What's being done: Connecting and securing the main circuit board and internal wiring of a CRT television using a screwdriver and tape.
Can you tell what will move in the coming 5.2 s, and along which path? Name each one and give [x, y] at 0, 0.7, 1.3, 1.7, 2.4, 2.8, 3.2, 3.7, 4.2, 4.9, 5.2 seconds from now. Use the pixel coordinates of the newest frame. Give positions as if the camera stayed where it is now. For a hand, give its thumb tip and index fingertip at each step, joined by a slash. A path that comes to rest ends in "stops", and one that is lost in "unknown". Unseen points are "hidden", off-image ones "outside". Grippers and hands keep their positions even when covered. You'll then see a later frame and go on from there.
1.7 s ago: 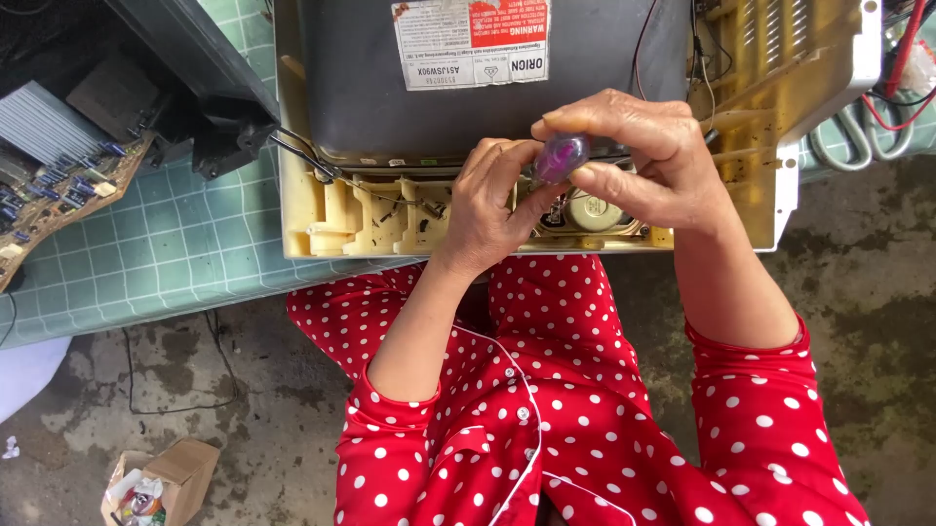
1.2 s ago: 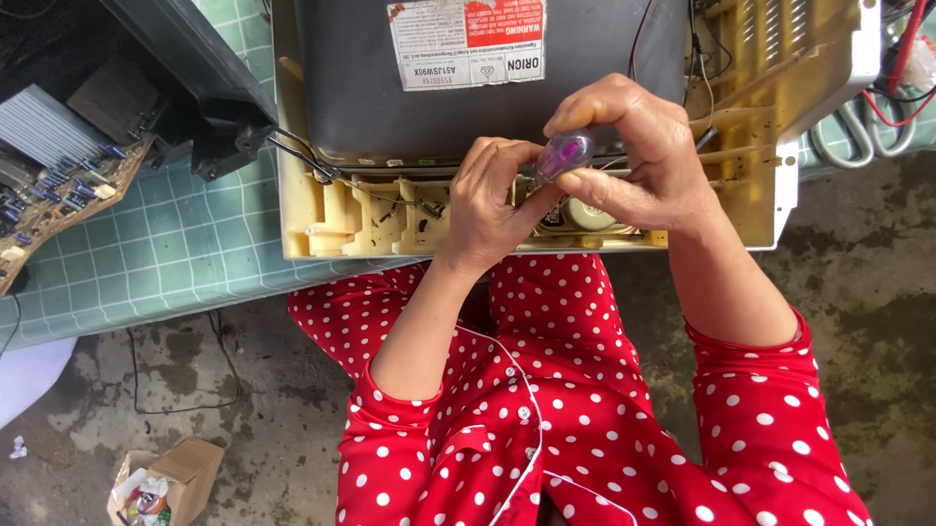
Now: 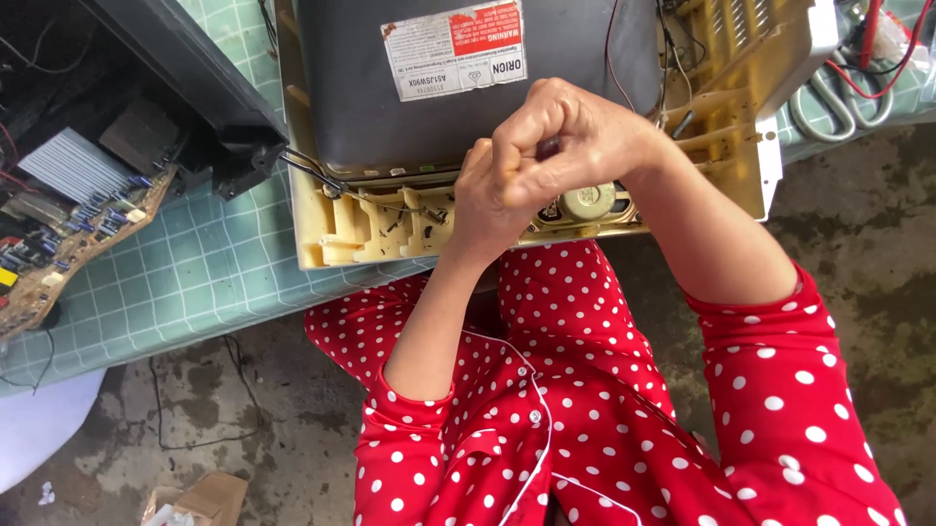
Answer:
screwdriver with clear purple handle: [546, 150] [526, 195] [527, 198] [529, 198] [538, 176] [534, 188] [534, 187] [525, 193] [521, 194] [518, 194] [513, 197]
red and white speaker wire: [608, 44] [608, 44] [608, 44] [608, 44] [608, 44] [608, 44] [608, 44] [608, 44] [640, 123] [737, 22] [780, 4]
left hand: [550, 169]/[526, 167] [558, 181]/[541, 169] [559, 183]/[539, 180] [570, 186]/[542, 180] [569, 192]/[546, 187] [571, 202]/[550, 190] [565, 197]/[543, 178] [561, 184]/[548, 155] [556, 188]/[543, 154] [556, 188]/[542, 156] [554, 197]/[536, 161]
right hand: [504, 203]/[507, 201] [506, 179]/[512, 184] [498, 147]/[530, 182] [515, 142]/[548, 176] [495, 180]/[507, 207] [503, 192]/[508, 203] [526, 166]/[505, 161] [636, 135]/[648, 121] [635, 111]/[636, 109] outside outside

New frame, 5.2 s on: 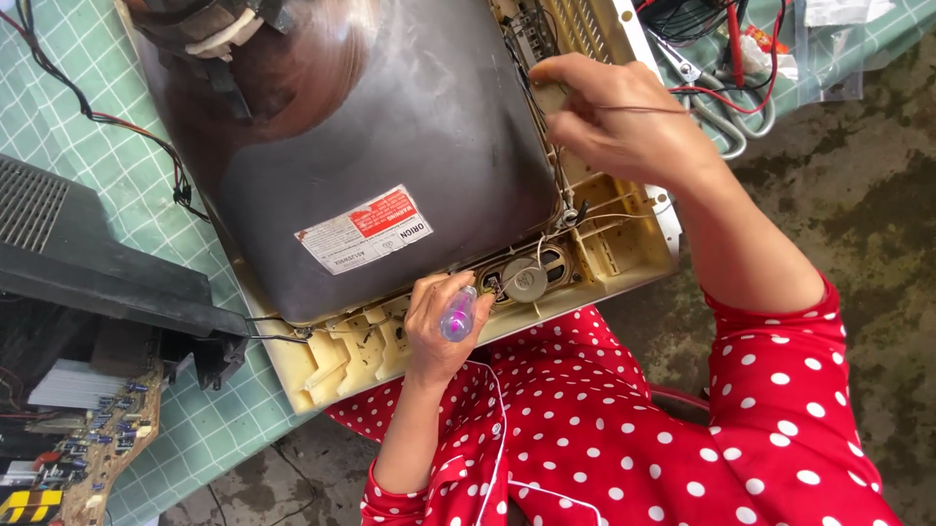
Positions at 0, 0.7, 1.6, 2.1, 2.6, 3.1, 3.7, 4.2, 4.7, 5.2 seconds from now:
screwdriver with clear purple handle: [458, 313] [461, 312] [466, 311] [472, 312] stops
black wire with taped splice: [529, 95] [535, 99] [629, 79] [625, 76] [636, 79] [646, 83] [647, 60] [615, 72] [569, 175] [567, 169]
red and white speaker wire: [629, 110] [601, 124] [722, 187] [717, 165] [748, 232] [753, 245] [750, 221] [734, 180] [720, 213] [722, 216]
right hand: [568, 120]/[537, 78] [561, 135]/[536, 48] [626, 138]/[632, 58] [621, 134]/[615, 62] [638, 160]/[642, 155] [650, 183]/[661, 178] [646, 143]/[652, 148] [624, 130]/[619, 92] [578, 194]/[634, 210] [593, 229]/[664, 229]

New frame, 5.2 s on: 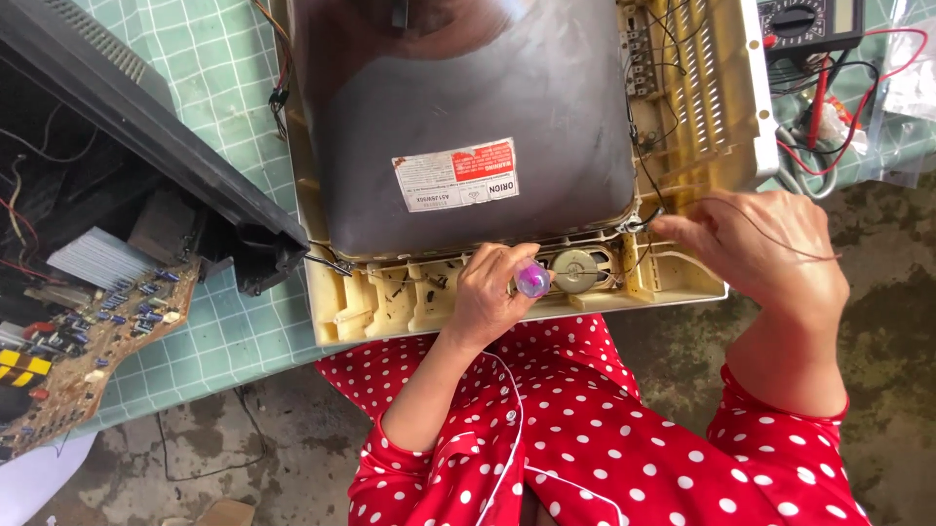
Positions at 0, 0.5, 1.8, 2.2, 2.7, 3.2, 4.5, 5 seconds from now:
screwdriver with clear purple handle: [531, 278] [533, 278] [546, 274] [546, 270] [512, 277] [505, 282] hidden [820, 174]
red and white speaker wire: [782, 244] [693, 163] [631, 124] stops
left hand: [555, 275]/[535, 251] [547, 271]/[534, 249] [503, 302]/[478, 269] [497, 289]/[476, 271] [493, 294]/[477, 275] [496, 302]/[480, 274] stops
right hand: [660, 226]/[726, 243] [657, 253]/[668, 144] [492, 290]/[513, 300] [494, 278]/[508, 288] [524, 265]/[526, 276] [536, 247]/[534, 259] unknown

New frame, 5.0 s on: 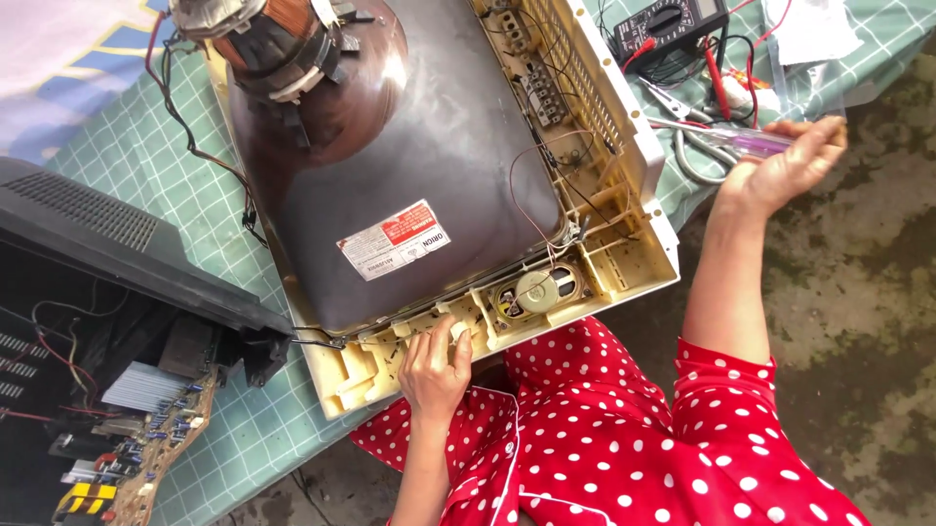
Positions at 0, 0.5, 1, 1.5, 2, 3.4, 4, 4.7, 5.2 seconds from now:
screwdriver with clear purple handle: [736, 139] [703, 138] [685, 147] [684, 157] hidden hidden hidden hidden hidden
black wire with taped splice: [553, 164] [553, 164] [553, 164] [553, 164] [543, 139] [572, 36] [586, 23] [596, 6] [612, 0]
left hand: [465, 333]/[453, 320] [466, 330]/[453, 319] [470, 331]/[455, 318] [467, 331]/[452, 319] [467, 330]/[452, 318] [489, 262]/[472, 240] [487, 26]/outside [490, 14]/outside outside
right hand: [836, 124]/[818, 129] [767, 118]/[755, 124] [683, 142]/[685, 135] [730, 103]/[728, 94] [557, 83]/[534, 70] outside outside outside outside

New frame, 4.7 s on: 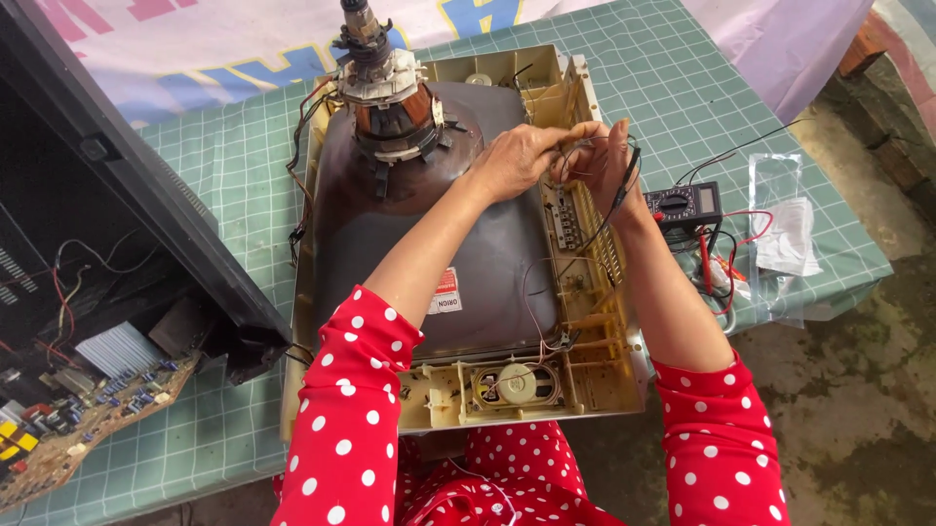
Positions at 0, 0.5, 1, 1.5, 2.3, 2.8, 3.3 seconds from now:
black wire with taped splice: [627, 172] [640, 173] [659, 170] [639, 176] [599, 143] [603, 146] [558, 133]
left hand: [550, 151]/[571, 138] [550, 117]/[548, 130] [543, 110]/[537, 126] [569, 158]/[568, 123] [511, 80]/[518, 81] [518, 83]/[525, 83] [536, 94]/[541, 97]
right hand: [633, 124]/[568, 132] [618, 117]/[580, 133] [644, 109]/[619, 121] [618, 116]/[591, 119] [601, 121]/[603, 106] [608, 124]/[588, 140] [575, 141]/[568, 144]

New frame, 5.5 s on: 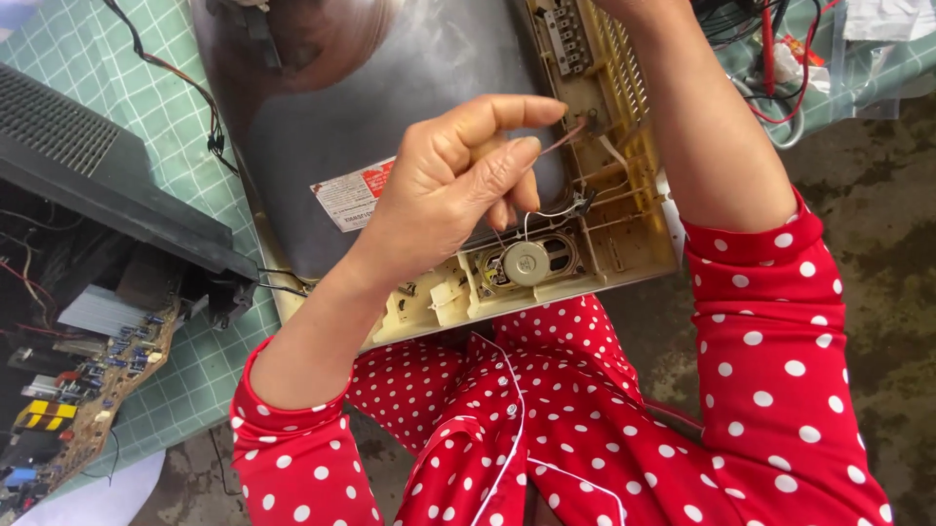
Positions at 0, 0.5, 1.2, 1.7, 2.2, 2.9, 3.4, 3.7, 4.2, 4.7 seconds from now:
red and white speaker wire: [563, 139] [486, 56] [402, 2] [497, 63] [537, 194] [489, 192] [410, 176] [418, 165] [416, 170] [421, 178]
left hand: [533, 150]/[558, 117] [469, 115]/[470, 34] outside [475, 13]/outside [531, 120]/[535, 103] [446, 281]/[456, 281] [399, 304]/[410, 289] [409, 294]/[413, 281] [418, 289]/[411, 280] [421, 284]/[414, 278]

